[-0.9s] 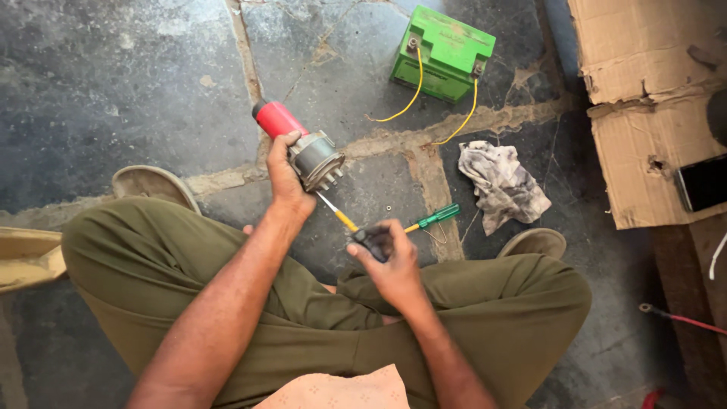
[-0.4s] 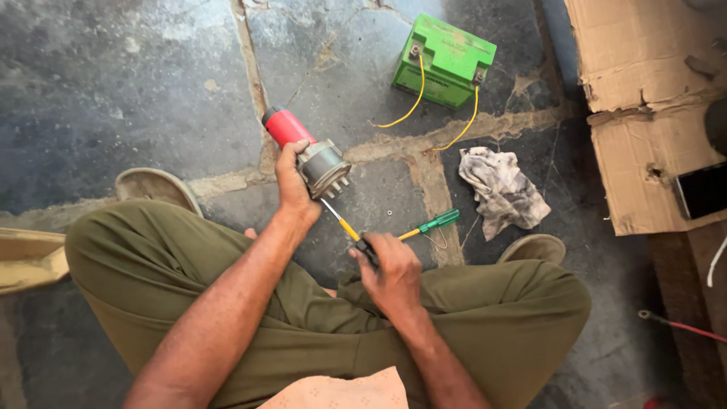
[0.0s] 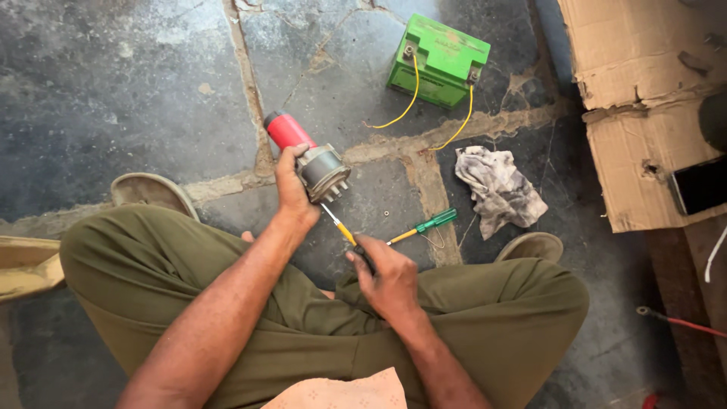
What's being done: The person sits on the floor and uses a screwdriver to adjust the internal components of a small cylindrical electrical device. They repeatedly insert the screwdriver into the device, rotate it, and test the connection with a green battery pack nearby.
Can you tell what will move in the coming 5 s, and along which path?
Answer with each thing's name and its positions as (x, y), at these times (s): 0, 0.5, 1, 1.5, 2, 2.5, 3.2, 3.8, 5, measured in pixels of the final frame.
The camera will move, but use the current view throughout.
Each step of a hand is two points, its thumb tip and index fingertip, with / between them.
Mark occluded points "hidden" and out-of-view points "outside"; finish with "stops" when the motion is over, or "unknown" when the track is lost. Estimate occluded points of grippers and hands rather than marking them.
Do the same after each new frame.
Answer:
red and metal cylindrical device: (309, 157) (311, 157) (347, 168) (366, 180) (331, 159) (319, 152) (324, 153) (313, 164) (309, 162)
yellow and black screwdriver: (350, 237) (364, 234) (401, 206) (412, 210) (392, 202) (359, 210) (375, 227) (367, 237) (376, 221)
left hand: (303, 144)/(325, 146) (307, 146)/(309, 138) (356, 169)/(341, 142) (360, 171)/(358, 143) (310, 135)/(335, 140) (301, 130)/(326, 135) (323, 146)/(325, 137) (323, 156)/(311, 137) (318, 158)/(304, 138)
right hand: (356, 253)/(363, 238) (362, 250)/(365, 244) (391, 213)/(389, 214) (391, 214)/(394, 205) (370, 217)/(378, 208) (360, 230)/(366, 201) (394, 233)/(372, 212) (365, 244)/(372, 219) (380, 238)/(390, 227)

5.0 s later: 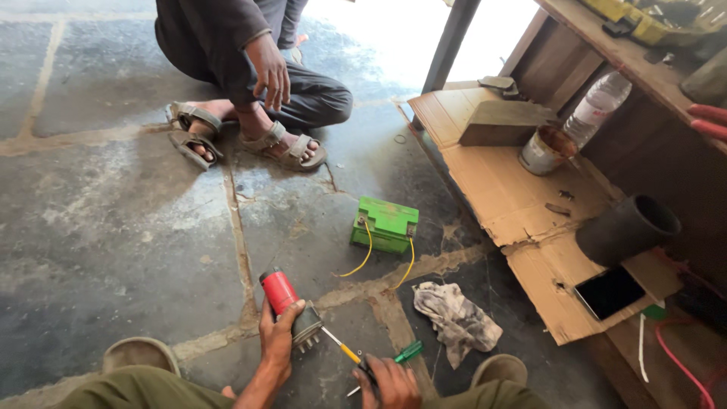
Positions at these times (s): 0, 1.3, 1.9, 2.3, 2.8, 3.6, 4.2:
yellow and black screwdriver: (354, 358) (340, 362) (341, 344) (347, 331) (337, 335) (345, 349) (341, 367)
left hand: (299, 304)/(287, 290) (294, 302)/(294, 295) (272, 296)/(293, 296) (265, 290)/(287, 287) (265, 286)/(286, 284) (293, 293)/(299, 287) (291, 296)/(294, 290)
right hand: (360, 375)/(368, 362) (348, 376)/(345, 372) (348, 370)/(350, 343) (352, 357)/(354, 335) (345, 358)/(345, 335) (350, 373)/(348, 348) (349, 376)/(345, 362)

